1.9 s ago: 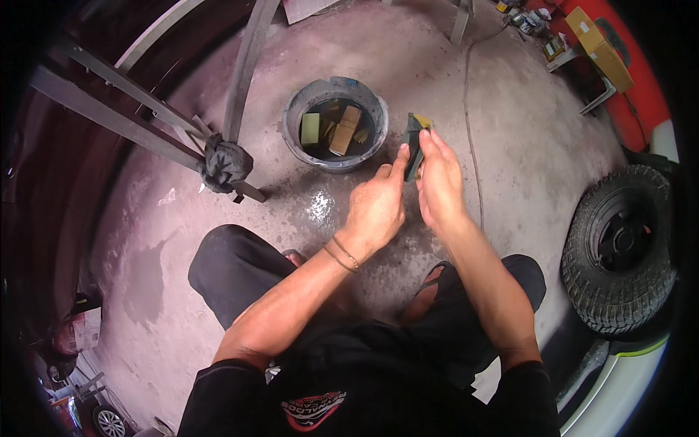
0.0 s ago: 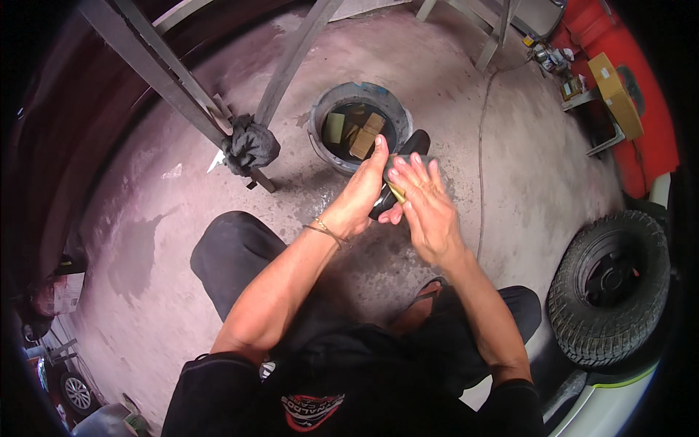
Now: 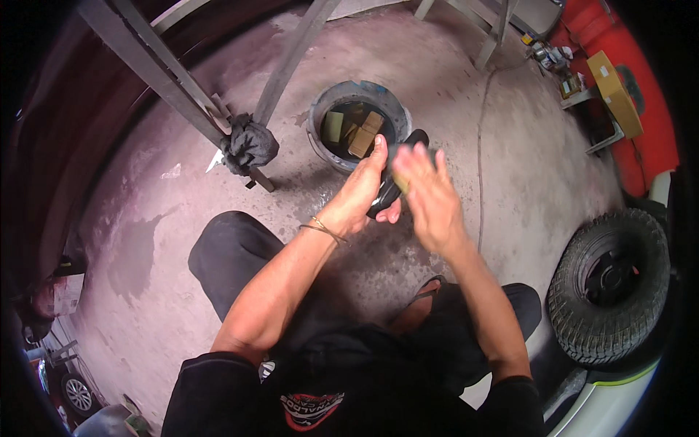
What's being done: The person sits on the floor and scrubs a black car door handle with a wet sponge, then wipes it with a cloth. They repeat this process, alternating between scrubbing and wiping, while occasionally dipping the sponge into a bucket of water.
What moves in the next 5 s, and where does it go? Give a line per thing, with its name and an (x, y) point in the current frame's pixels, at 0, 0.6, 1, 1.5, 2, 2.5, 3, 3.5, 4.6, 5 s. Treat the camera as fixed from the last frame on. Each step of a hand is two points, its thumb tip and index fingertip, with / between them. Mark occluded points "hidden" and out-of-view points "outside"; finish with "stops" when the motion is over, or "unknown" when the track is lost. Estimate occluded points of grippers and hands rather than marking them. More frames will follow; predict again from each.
black car door handle: (394, 176) (381, 177) (371, 165) (366, 136) (350, 199) (330, 196) (351, 202) (404, 199) (379, 174) (369, 164)
yellow-backed sandpaper scrubbing pad: (400, 181) (398, 157) (372, 182) (362, 180) (375, 130) (361, 142) (342, 173) (387, 133) (343, 131) (343, 131)
grey cloth: (250, 144) (250, 144) (250, 144) (250, 144) (250, 144) (250, 144) (250, 144) (250, 144) (248, 143) (392, 115)
left hand: (374, 131)/(409, 175) (357, 131)/(398, 176) (358, 134)/(387, 148) (348, 119)/(384, 115) (335, 183)/(360, 185) (314, 186)/(335, 180) (338, 179)/(357, 170) (389, 182)/(402, 177) (391, 213)/(397, 219) (338, 154)/(378, 156)
right hand: (417, 187)/(399, 161) (405, 172)/(392, 145) (389, 191)/(372, 164) (376, 198)/(363, 167) (376, 118)/(370, 113) (359, 132)/(346, 131) (348, 183)/(349, 164) (391, 133)/(392, 124) (256, 144)/(283, 136) (473, 74)/(422, 64)

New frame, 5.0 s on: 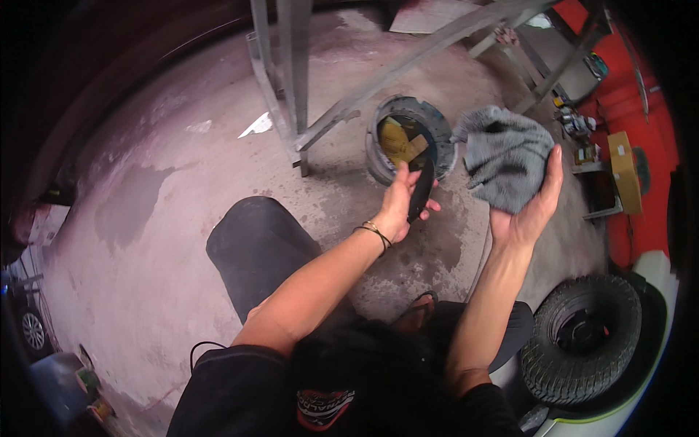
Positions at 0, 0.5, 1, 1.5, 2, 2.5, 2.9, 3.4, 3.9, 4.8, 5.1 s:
black car door handle: (425, 180) (461, 208) (486, 201) (467, 170) (416, 165) (420, 160) (483, 78) (402, 155) (388, 185) (398, 162) (370, 176)
grey cloth: (505, 157) (487, 191) (530, 210) (467, 219) (470, 234) (460, 226) (434, 206) (481, 193) (497, 214) (487, 207) (494, 216)
left hand: (402, 162)/(432, 176) (464, 186)/(465, 219) (480, 179)/(496, 198) (457, 154)/(469, 174) (410, 150)/(421, 163) (423, 175)/(424, 173) (488, 107)/(478, 85) (401, 158)/(397, 153) (393, 188)/(387, 178) (397, 172)/(393, 159) (374, 179)/(368, 172)
right hand: (556, 148)/(524, 126) (480, 179)/(492, 174) (562, 194)/(540, 183) (481, 208)/(463, 193) (486, 222)/(461, 222) (455, 222)/(448, 220) (434, 195)/(425, 195) (498, 181)/(472, 173) (498, 199)/(487, 197) (478, 200)/(470, 206) (484, 207)/(480, 209)

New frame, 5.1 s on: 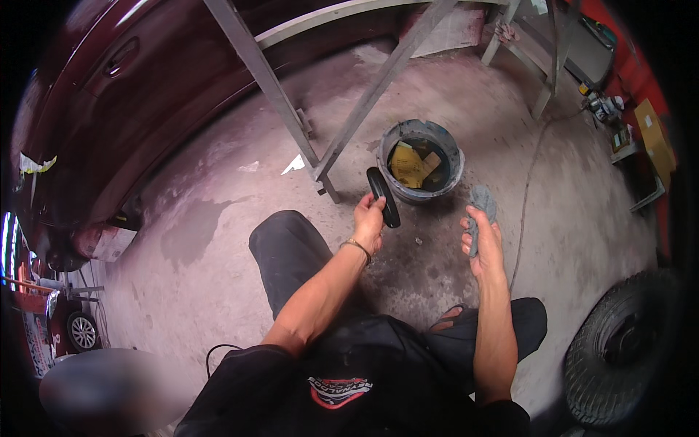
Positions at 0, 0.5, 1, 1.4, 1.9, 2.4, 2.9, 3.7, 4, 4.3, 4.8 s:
black car door handle: (382, 196) (384, 171) (381, 168) (383, 164) (387, 161) stops
grey cloth: (479, 213) (484, 216) (482, 211) (482, 209) (485, 208) (447, 249) (434, 256) (447, 273) (451, 261) (497, 252) (454, 276)
left hand: (383, 197)/(381, 192) (382, 170)/(379, 171) (382, 165)/(379, 170) (385, 162)/(385, 174) (388, 159)/(384, 173) (427, 243)/(450, 219) (417, 258)/(431, 243) (431, 273)/(431, 269) (435, 272)/(432, 264) (488, 247)/(504, 236) (439, 271)/(443, 263)
right hand: (471, 207)/(472, 210) (475, 211)/(477, 216) (474, 204)/(474, 211) (474, 203)/(475, 210) (477, 202)/(477, 207) (443, 253)/(445, 258) (427, 264)/(440, 257) (445, 282)/(452, 272) (449, 268)/(458, 253) (489, 251)/(488, 260) (435, 282)/(439, 281)

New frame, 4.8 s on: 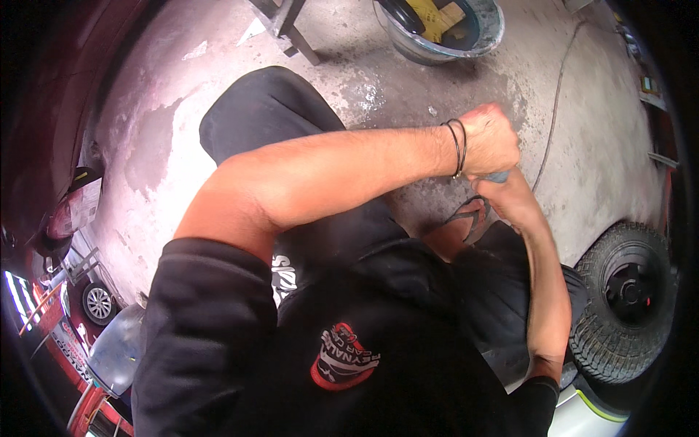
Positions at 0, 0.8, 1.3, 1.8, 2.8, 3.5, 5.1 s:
grey cloth: (497, 176) (582, 175) (480, 181) (467, 154) (529, 112) (534, 151) (514, 78)
left hand: (477, 165)/(482, 154) (577, 163)/(605, 160) (461, 170)/(463, 161) (448, 150)/(447, 143) (541, 95)/(539, 74) (551, 118)/(549, 116) (510, 57)/(534, 68)
right hand: (472, 181)/(475, 178) (597, 182)/(583, 214) (461, 183)/(460, 178) (462, 161)/(473, 151) (543, 123)/(529, 120) (570, 121)/(565, 114) (531, 144)/(523, 99)

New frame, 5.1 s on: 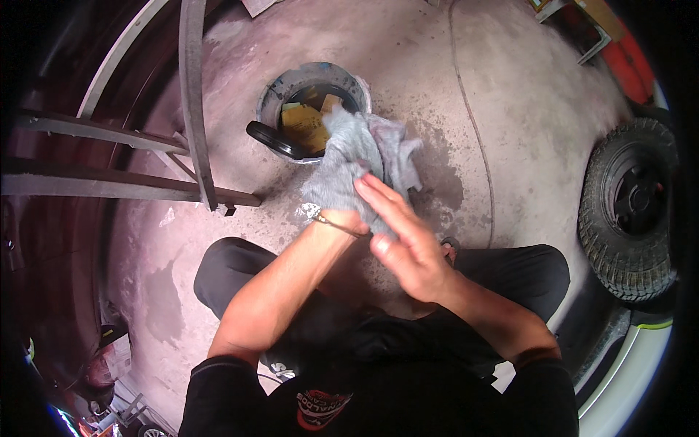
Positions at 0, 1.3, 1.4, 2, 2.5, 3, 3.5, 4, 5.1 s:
black car door handle: (276, 140) (276, 140) (276, 140) (275, 137) (303, 130) (360, 140) (441, 162) hidden (395, 147)
grey cloth: (363, 166) (412, 196) (414, 197) (439, 179) (415, 166) (455, 72) (436, 125) (432, 114) (431, 138)
left hand: (359, 141)/(390, 127) (414, 213)/(428, 172) (416, 214)/(429, 172) (277, 137)/(273, 154) (292, 128)/(290, 122) (407, 136)/(431, 137) (422, 154)/(438, 148) (395, 142)/(407, 143) (346, 119)/(406, 122)
right hand: (383, 228)/(371, 184) (443, 156)/(416, 151) (448, 153)/(421, 148) (474, 132)/(450, 130) (412, 188)/(412, 156) (430, 109)/(445, 71) (468, 76)/(454, 109) (422, 118)/(424, 113) (429, 131)/(452, 92)

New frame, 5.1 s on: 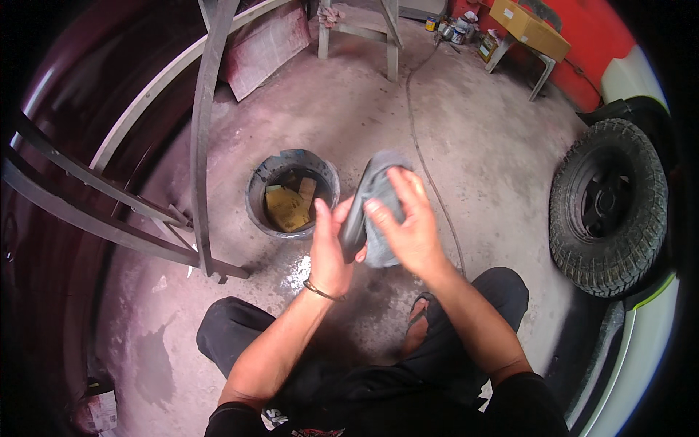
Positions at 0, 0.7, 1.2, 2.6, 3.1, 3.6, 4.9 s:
black car door handle: (356, 216) (342, 215) (337, 210) (311, 202) (296, 198) (328, 177) (368, 224)
grey cloth: (382, 205) (426, 183) (364, 194) (335, 213) (329, 231) (352, 207) (392, 211)
left hand: (318, 198)/(364, 196) (324, 206)/(356, 205) (324, 200)/(346, 196) (304, 190)/(333, 178) (297, 194)/(321, 186) (343, 209)/(344, 190) (360, 235)/(372, 243)
right hand: (379, 200)/(396, 167) (436, 146)/(424, 159) (353, 224)/(360, 200) (332, 244)/(333, 222) (331, 272)/(325, 249) (353, 215)/(351, 194) (379, 179)/(383, 170)

